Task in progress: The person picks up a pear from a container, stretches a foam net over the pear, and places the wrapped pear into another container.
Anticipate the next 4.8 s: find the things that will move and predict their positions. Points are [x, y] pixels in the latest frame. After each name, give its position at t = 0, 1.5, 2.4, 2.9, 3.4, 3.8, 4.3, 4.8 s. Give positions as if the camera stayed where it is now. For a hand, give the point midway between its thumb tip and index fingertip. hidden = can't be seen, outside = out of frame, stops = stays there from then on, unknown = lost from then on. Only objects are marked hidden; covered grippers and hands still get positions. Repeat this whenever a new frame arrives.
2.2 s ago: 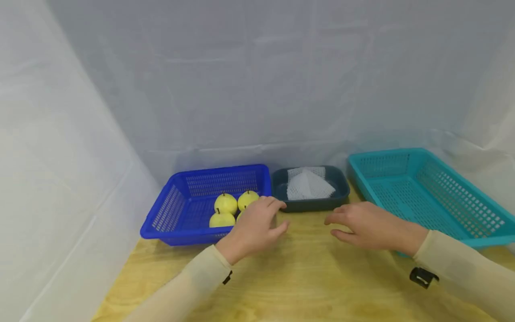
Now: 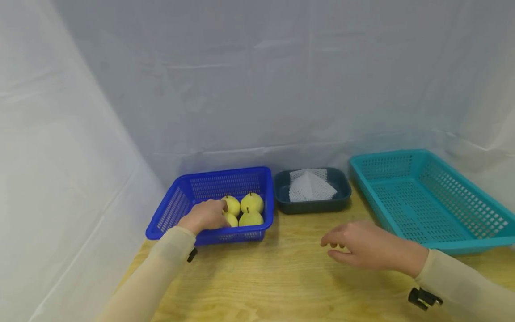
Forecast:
yellow pear: [228, 222] [228, 218] [227, 213] [237, 198] [264, 203] [286, 214] [306, 230] [312, 242]
left hand: [224, 215] [227, 211] [225, 207] [236, 194] [263, 197] [285, 210] [304, 227] [310, 237]
right hand: [317, 247] [319, 249] [320, 249] [322, 248] [325, 248] [327, 248] [329, 243] [329, 238]

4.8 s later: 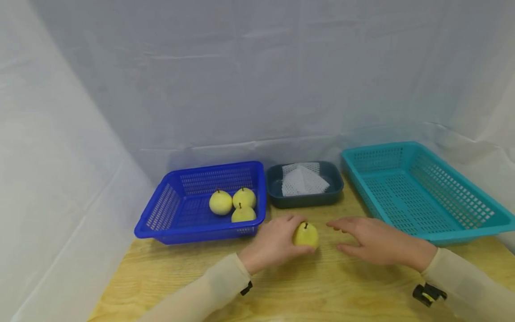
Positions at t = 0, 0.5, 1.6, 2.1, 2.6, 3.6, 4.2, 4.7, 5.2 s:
left hand: [302, 232] [303, 232] [304, 233] [299, 234] [290, 236] [283, 242] stops
right hand: [322, 232] [323, 234] [322, 234] [317, 216] [303, 195] [294, 195] [298, 194] [295, 185] [292, 175]

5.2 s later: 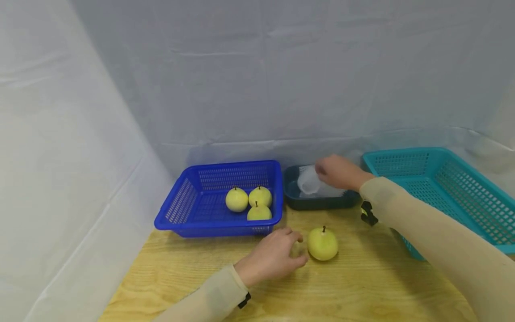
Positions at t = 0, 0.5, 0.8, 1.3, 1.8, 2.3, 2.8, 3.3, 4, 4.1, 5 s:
white foam net sleeve: [311, 180] [310, 182] [307, 183] [306, 183] [308, 176] [313, 171] [322, 172] [332, 181] [330, 201] stops
left hand: [296, 246] [297, 247] [296, 248] [295, 249] [296, 249] [296, 244] [298, 243] [300, 237] [306, 220] [306, 219] [301, 211]
right hand: [309, 176] [302, 187] [298, 191] [302, 185] [300, 170] [307, 160] [321, 161] [335, 168] [335, 187] [334, 189] [332, 200]

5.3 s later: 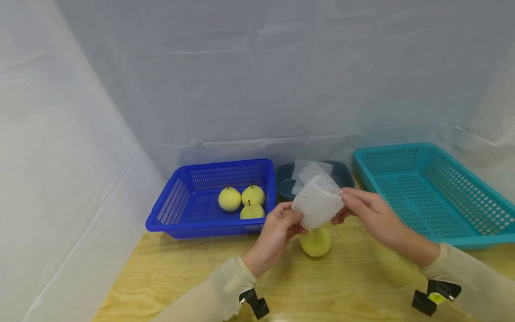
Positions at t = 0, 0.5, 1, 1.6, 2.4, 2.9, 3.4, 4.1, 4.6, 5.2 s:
white foam net sleeve: [318, 202] [323, 202] [324, 205] [312, 212] [317, 213] [316, 213] [319, 211] [316, 223] [315, 229] [315, 232]
left hand: [293, 208] [295, 208] [301, 209] [298, 212] [297, 218] [298, 219] [298, 218] [297, 228] [296, 233] [292, 236]
right hand: [327, 198] [321, 200] [310, 205] [311, 207] [316, 208] [318, 208] [319, 211] [316, 220] [317, 223] [319, 226]

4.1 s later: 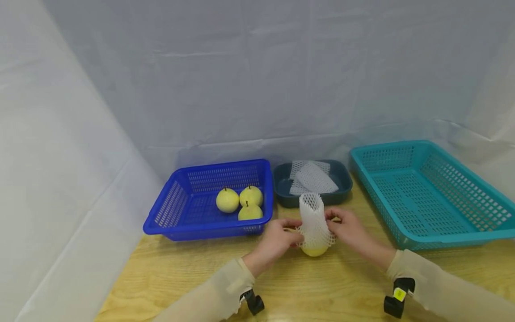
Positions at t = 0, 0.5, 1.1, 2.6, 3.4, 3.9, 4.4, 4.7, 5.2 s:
yellow pear: [315, 242] [315, 242] [315, 242] [314, 242] [313, 240] [313, 240] [314, 227] stops
white foam net sleeve: [314, 223] [314, 228] [313, 231] [314, 237] [313, 236] [312, 236] [312, 222] stops
left hand: [296, 228] [294, 233] [291, 236] [291, 238] [303, 242] [301, 243] [303, 225] stops
right hand: [314, 220] [315, 223] [317, 225] [315, 229] [314, 245] [313, 248] [315, 231] stops

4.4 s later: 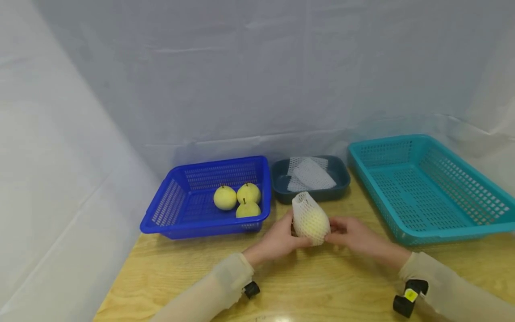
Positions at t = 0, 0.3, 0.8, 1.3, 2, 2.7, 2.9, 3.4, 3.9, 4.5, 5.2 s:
right hand: [314, 228] [314, 227] [315, 231] [311, 233] [309, 214] [307, 214] [306, 212] [305, 211] [305, 211] [306, 213] [307, 209]

